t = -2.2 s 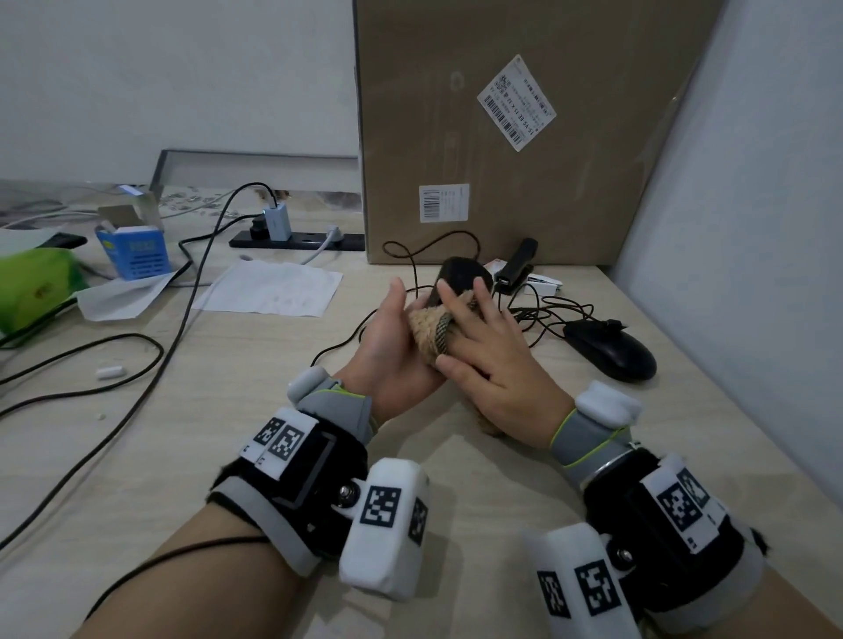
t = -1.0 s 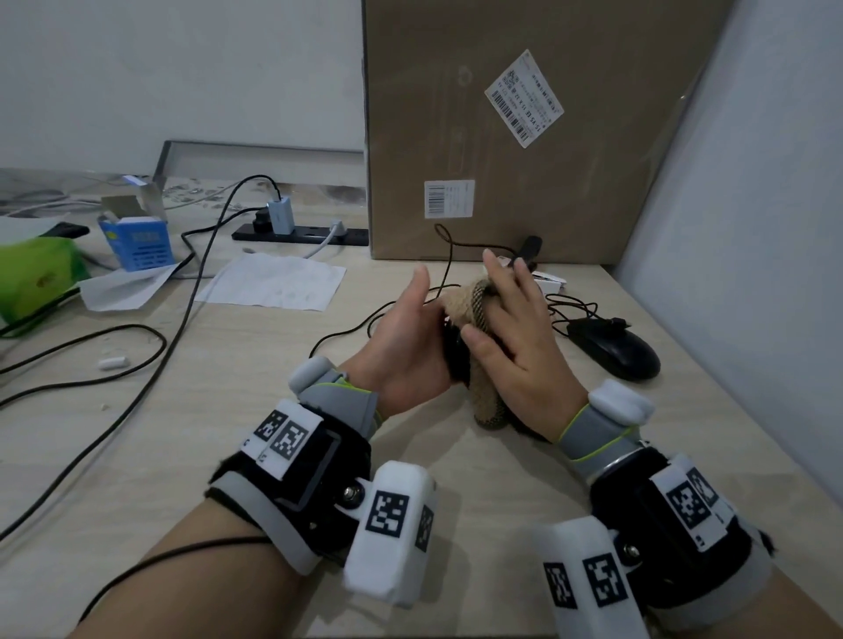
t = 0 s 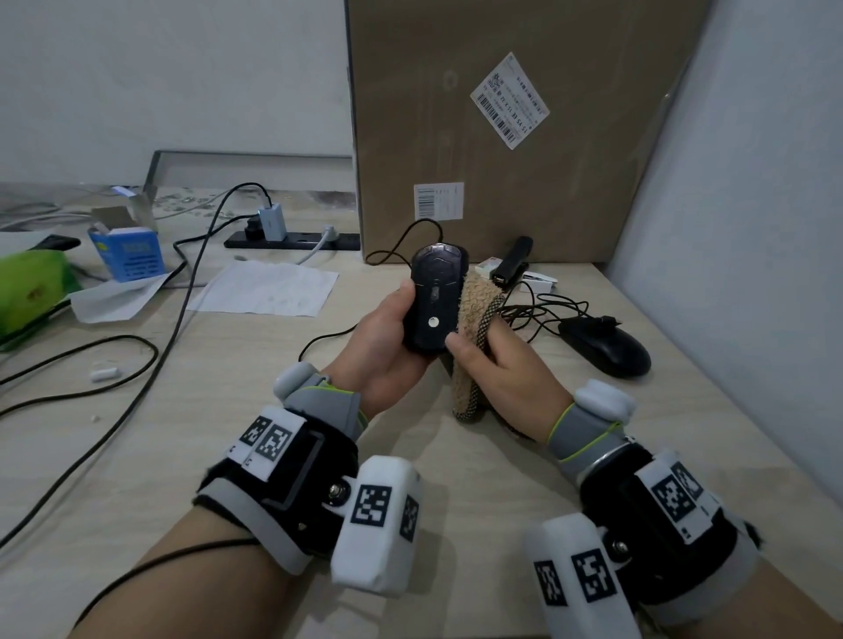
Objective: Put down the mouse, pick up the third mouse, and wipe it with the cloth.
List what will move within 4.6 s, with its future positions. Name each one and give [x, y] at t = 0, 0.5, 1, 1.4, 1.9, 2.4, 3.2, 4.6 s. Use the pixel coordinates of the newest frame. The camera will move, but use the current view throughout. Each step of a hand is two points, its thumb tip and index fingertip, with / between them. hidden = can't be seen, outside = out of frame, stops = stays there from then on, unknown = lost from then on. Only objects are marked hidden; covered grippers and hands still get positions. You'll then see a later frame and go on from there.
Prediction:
glossy black wired mouse: [436, 298] [437, 316] [441, 340] [426, 315] [333, 264] [433, 302] [333, 247] [437, 296]
tan woven cloth: [474, 336] [473, 336] [502, 328] [507, 346] [499, 352] [496, 375] [511, 352] [497, 377]
left hand: [414, 280]/[454, 283] [427, 266]/[475, 287] [449, 281]/[484, 329] [423, 256]/[476, 302] [297, 221]/[359, 226] [415, 242]/[485, 267] [296, 197]/[355, 211] [422, 239]/[488, 266]
right hand: [453, 330]/[448, 307] [451, 330]/[453, 280] [507, 291]/[490, 269] [507, 289]/[482, 303] [488, 297]/[490, 319] [469, 318]/[469, 341] [506, 285]/[499, 303] [477, 315]/[476, 339]

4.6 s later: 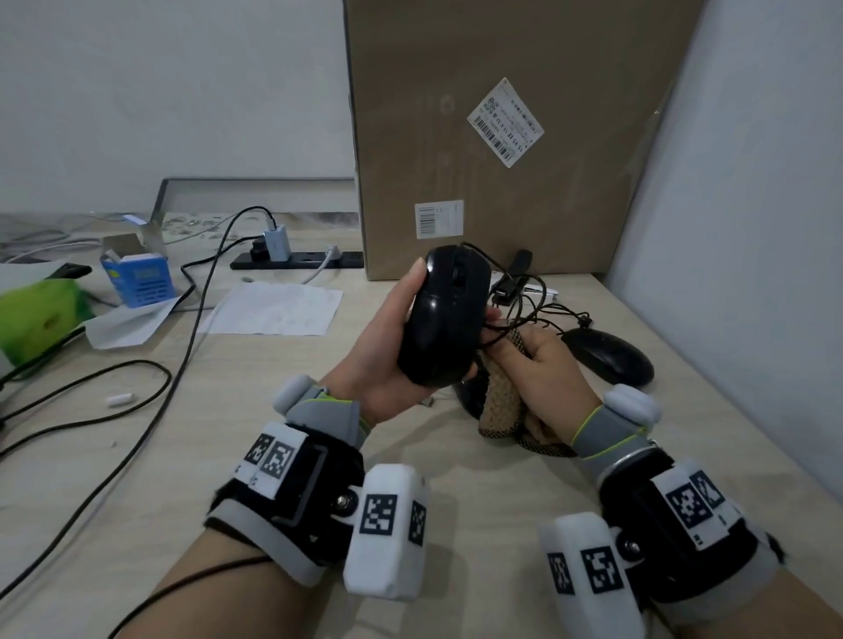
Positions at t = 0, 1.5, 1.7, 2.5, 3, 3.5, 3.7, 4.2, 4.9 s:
glossy black wired mouse: [444, 315] [410, 294] [317, 270] [432, 314] [308, 275] [426, 320] [430, 318] [298, 265] [392, 306]
tan woven cloth: [504, 391] [508, 369] [509, 372] [505, 390] [511, 378] [511, 384] [508, 391] [500, 392] [509, 368]
left hand: [428, 261]/[492, 284] [395, 246]/[458, 269] [294, 230]/[350, 237] [415, 263]/[480, 291] [273, 236]/[335, 240] [418, 266]/[473, 306] [418, 264]/[477, 296] [261, 227]/[329, 225] [381, 252]/[436, 280]
right hand: [482, 331]/[482, 354] [495, 308]/[496, 332] [493, 313]/[495, 334] [475, 321]/[472, 336] [492, 329]/[509, 345] [488, 331]/[495, 343] [485, 349]/[501, 359] [468, 360]/[485, 359] [496, 320]/[497, 331]

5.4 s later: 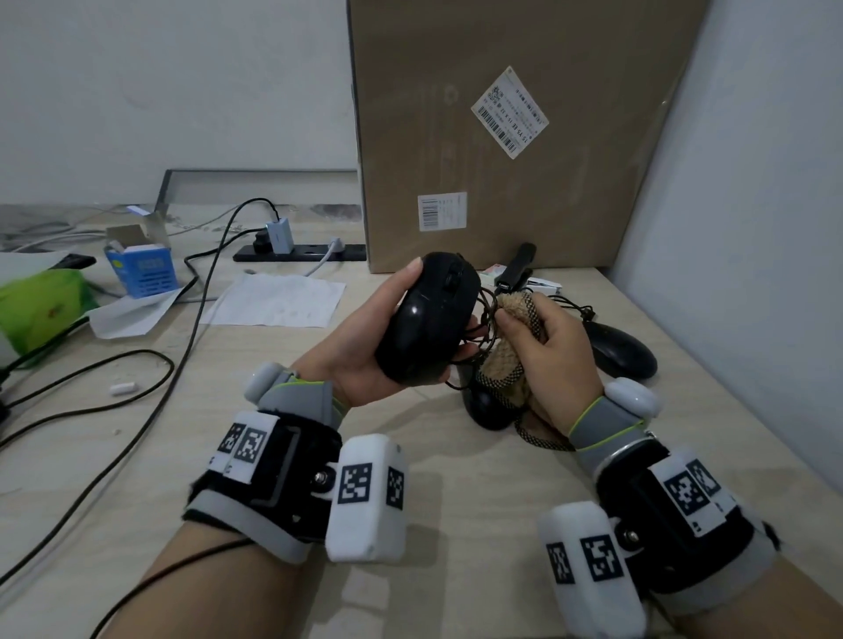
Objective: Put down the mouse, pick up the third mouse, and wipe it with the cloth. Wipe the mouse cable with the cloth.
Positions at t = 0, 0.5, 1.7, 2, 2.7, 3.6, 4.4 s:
glossy black wired mouse: [428, 319] [417, 303] [425, 316] [411, 305] [393, 316] [402, 350] [403, 373]
tan woven cloth: [510, 358] [501, 368] [501, 385] [498, 383] [514, 366] [516, 364] [508, 372]
left hand: [429, 264]/[478, 303] [404, 249]/[464, 271] [430, 263]/[482, 295] [411, 253]/[467, 278] [396, 266]/[417, 288] [405, 302]/[390, 347] [477, 323]/[485, 322]
right hand: [499, 306]/[502, 318] [480, 321]/[481, 331] [475, 340]/[477, 352] [475, 340]/[484, 352] [500, 316]/[513, 337] [507, 312]/[524, 334] [489, 329]/[512, 342]

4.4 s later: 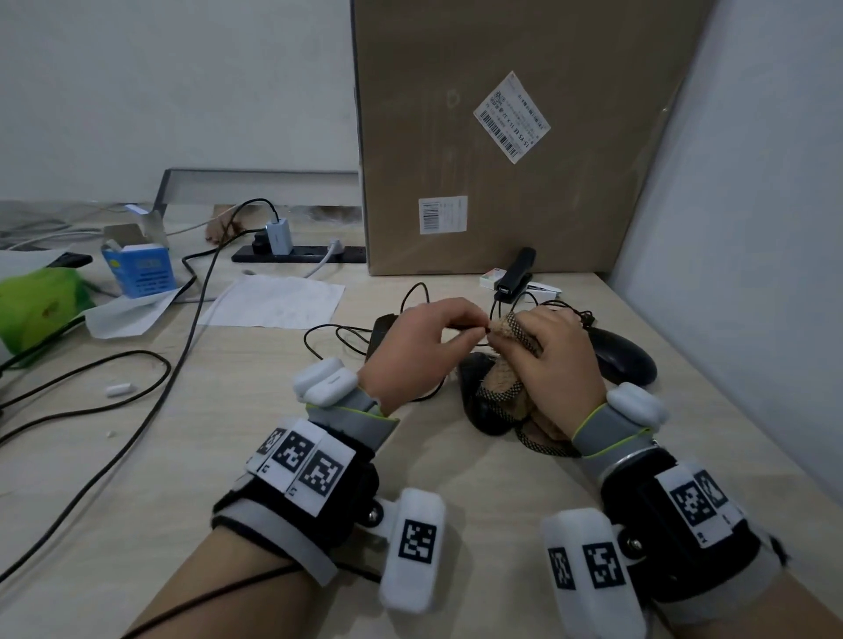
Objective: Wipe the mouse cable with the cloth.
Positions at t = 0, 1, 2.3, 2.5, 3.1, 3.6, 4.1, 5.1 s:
tan woven cloth: [508, 377] [524, 348] [504, 341] [501, 337] [484, 337] [526, 332] [496, 334] [509, 330]
left hand: [477, 327]/[486, 326] [448, 307]/[456, 322] [438, 320]/[451, 332] [447, 320]/[463, 335] [456, 324]/[463, 340] [438, 316]/[456, 327] [445, 316]/[462, 330] [443, 323]/[457, 330]
right hand: [490, 333]/[512, 347] [528, 317]/[519, 306] [512, 348]/[487, 309] [514, 351]/[486, 316] [504, 358]/[466, 333] [545, 339]/[522, 306] [516, 353]/[486, 327] [522, 345]/[496, 313]

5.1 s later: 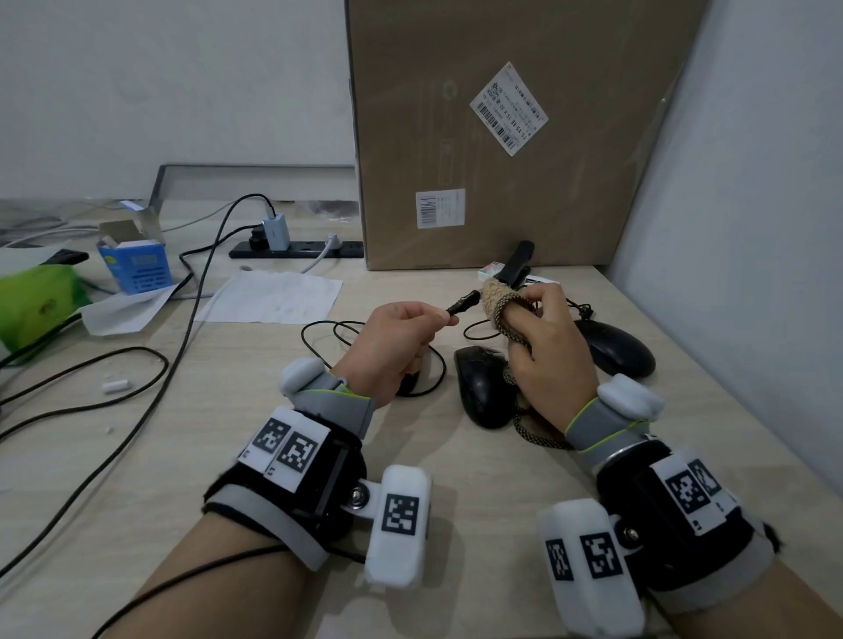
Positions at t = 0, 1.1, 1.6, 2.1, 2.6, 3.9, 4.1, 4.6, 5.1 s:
tan woven cloth: [507, 323] [510, 323] [481, 338] [516, 332] [516, 335] [485, 330] [487, 326] [493, 329] [508, 321]
left hand: [440, 317]/[455, 324] [447, 321]/[451, 328] [453, 327]/[456, 330] [447, 322]/[453, 323] [457, 328]/[463, 331] [449, 310]/[462, 323] [452, 308]/[467, 323] [444, 318]/[460, 324] [443, 316]/[460, 317]
right hand: [520, 338]/[494, 306] [525, 336]/[503, 309] [499, 358]/[470, 343] [518, 340]/[511, 325] [510, 330]/[517, 327] [503, 353]/[470, 328] [511, 347]/[476, 321] [514, 348]/[487, 326] [521, 342]/[498, 319]

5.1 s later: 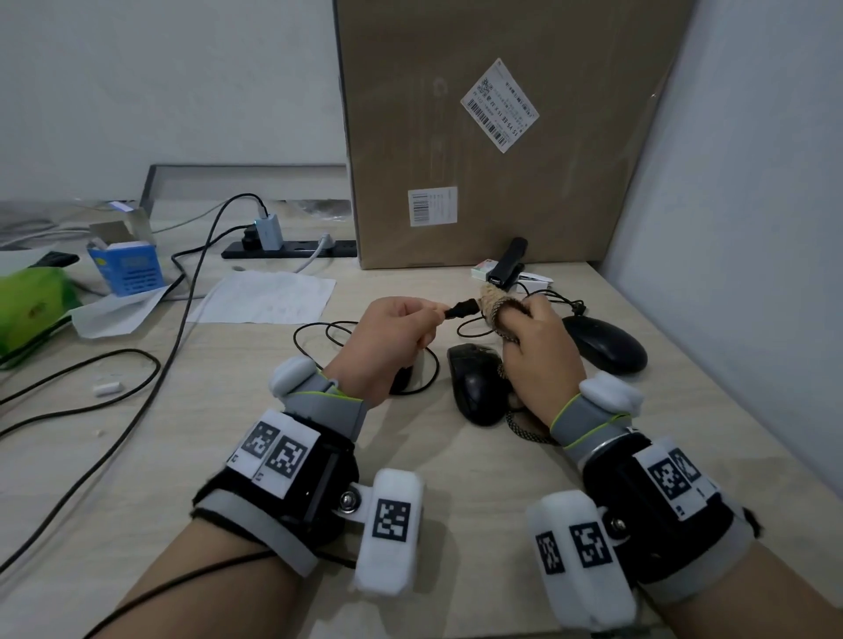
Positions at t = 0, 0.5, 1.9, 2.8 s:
glossy black wired mouse: [400, 374] [400, 374] [416, 364] [417, 360]
tan woven cloth: [501, 319] [532, 369] [493, 374] [679, 393]
black wired mouse: [478, 385] [478, 385] [465, 360] [477, 357]
left hand: [436, 315]/[452, 315] [358, 305]/[369, 306] [412, 347]/[412, 329] [401, 292]/[409, 290]
right hand: [514, 340]/[491, 318] [536, 328]/[536, 329] [479, 385]/[465, 360] [669, 334]/[671, 321]

